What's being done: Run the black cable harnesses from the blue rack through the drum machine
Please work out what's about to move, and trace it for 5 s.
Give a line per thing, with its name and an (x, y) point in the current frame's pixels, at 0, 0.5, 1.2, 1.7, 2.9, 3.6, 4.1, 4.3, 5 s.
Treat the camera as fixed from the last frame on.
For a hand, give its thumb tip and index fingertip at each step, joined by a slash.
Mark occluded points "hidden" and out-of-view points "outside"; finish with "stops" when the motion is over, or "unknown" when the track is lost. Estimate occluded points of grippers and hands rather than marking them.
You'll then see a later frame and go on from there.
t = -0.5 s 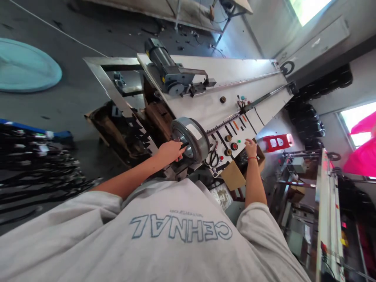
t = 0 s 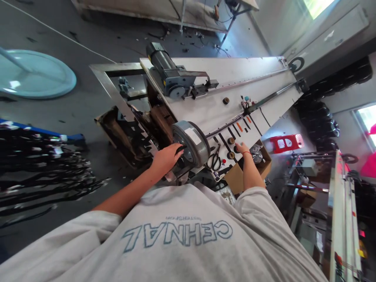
black cable harness: (181, 149) (161, 168) (169, 148) (172, 150) (162, 158) (164, 160) (167, 158) (162, 162) (155, 167)
left hand: (181, 151)/(182, 147) (152, 174)/(139, 190) (164, 146)/(166, 153) (167, 146)/(170, 151) (155, 163)/(151, 170) (164, 164)/(162, 166) (165, 164)/(163, 166) (148, 174)/(147, 175) (142, 179)/(142, 180)
right hand: (236, 143)/(242, 143) (236, 146)/(241, 143) (178, 166)/(179, 158) (179, 154)/(179, 152) (228, 157)/(231, 162) stops

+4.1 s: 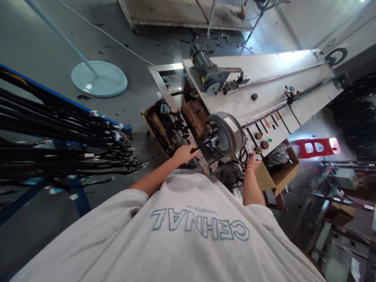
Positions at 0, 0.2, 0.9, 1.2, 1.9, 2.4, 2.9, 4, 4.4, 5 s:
black cable harness: (199, 147) (192, 151) (189, 154) (191, 151) (202, 145) (192, 150) (192, 151) (198, 146) stops
left hand: (197, 153)/(195, 154) (182, 160)/(180, 161) (179, 163)/(178, 164) (188, 155)/(186, 159) (202, 147)/(200, 148) (189, 154)/(187, 156) (190, 154)/(186, 160) (198, 149)/(198, 151) (199, 150)/(198, 153) (199, 152)/(195, 155)

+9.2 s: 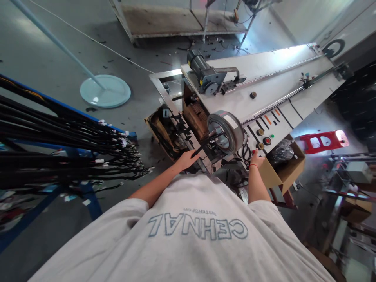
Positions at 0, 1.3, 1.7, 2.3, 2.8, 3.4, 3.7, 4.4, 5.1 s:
left hand: (200, 155)/(198, 157) (201, 156)/(200, 158) (200, 153)/(199, 156) (200, 155)/(198, 158) (191, 158)/(189, 162) (201, 150)/(199, 156) (201, 148)/(199, 155) (192, 155)/(187, 161) (202, 143)/(202, 151)

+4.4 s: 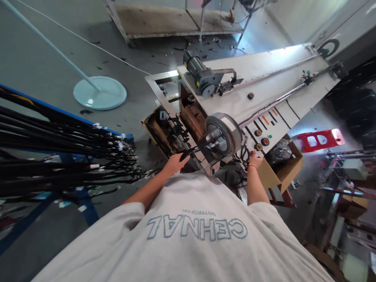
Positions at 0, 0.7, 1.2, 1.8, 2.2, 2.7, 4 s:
black cable harness: (190, 151) (200, 146) (200, 150) (199, 153) (201, 150) (203, 148) (199, 129)
left hand: (190, 157)/(186, 163) (200, 145)/(200, 153) unknown
right hand: (255, 150)/(258, 156) (255, 150)/(258, 156) (254, 150)/(258, 156) (254, 150)/(258, 156) (252, 142)/(258, 141) (224, 105)/(223, 115) (240, 161)/(241, 159)

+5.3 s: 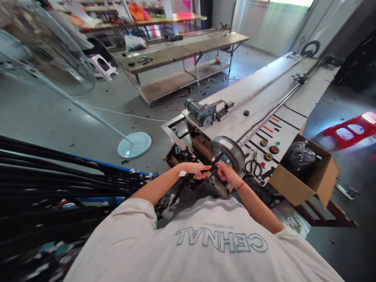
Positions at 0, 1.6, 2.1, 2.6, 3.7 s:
black cable harness: (210, 168) (205, 190) (207, 182) (209, 176) hidden
sliding cable clamp carriage: (300, 80) (273, 106) (249, 127) (235, 139) hidden
left hand: (213, 166)/(204, 176) (207, 186)/(197, 202) unknown
right hand: (221, 160)/(217, 167) (212, 196)/(206, 193) (209, 195)/(200, 196) (246, 125)/(250, 130) outside/(167, 258)

